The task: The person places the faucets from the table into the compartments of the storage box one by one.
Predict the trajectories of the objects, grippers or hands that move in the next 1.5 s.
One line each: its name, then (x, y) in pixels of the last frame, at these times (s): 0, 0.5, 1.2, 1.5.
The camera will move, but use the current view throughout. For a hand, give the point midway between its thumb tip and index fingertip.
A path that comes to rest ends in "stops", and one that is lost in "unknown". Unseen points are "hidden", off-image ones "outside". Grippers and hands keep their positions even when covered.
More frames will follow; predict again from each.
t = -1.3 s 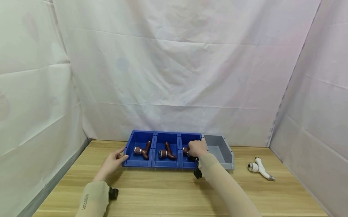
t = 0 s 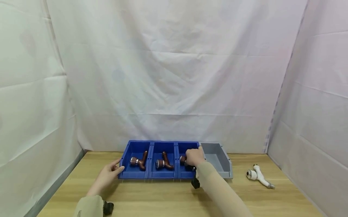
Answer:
right hand: (188, 163) (188, 161) (189, 153) unknown

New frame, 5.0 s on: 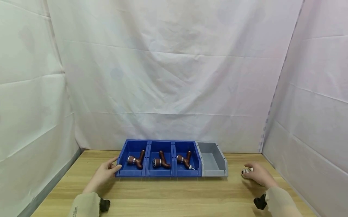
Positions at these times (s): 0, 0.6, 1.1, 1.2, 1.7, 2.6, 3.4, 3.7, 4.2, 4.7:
right hand: (245, 171) (248, 174) (250, 175) (250, 175) (251, 175) (252, 176) (251, 173) (252, 172) stops

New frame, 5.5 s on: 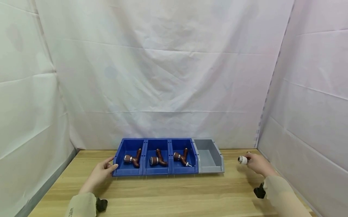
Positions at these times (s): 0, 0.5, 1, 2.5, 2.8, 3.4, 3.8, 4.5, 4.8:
white faucet: (247, 160) (248, 159) (247, 158) (240, 154) (239, 153) (238, 153) (237, 152) (235, 150) (234, 149)
right hand: (248, 162) (249, 161) (247, 160) (240, 156) (240, 156) (238, 155) (238, 154) (234, 153) (234, 152)

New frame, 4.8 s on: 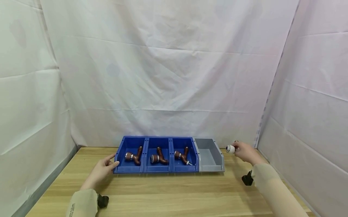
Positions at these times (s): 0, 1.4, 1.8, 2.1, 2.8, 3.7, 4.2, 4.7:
white faucet: (235, 149) (228, 146) (226, 145) (226, 145) (225, 145) (222, 143) (219, 142) (214, 142)
right hand: (234, 152) (227, 148) (226, 147) (226, 148) (225, 147) (222, 144) (218, 144) (214, 143)

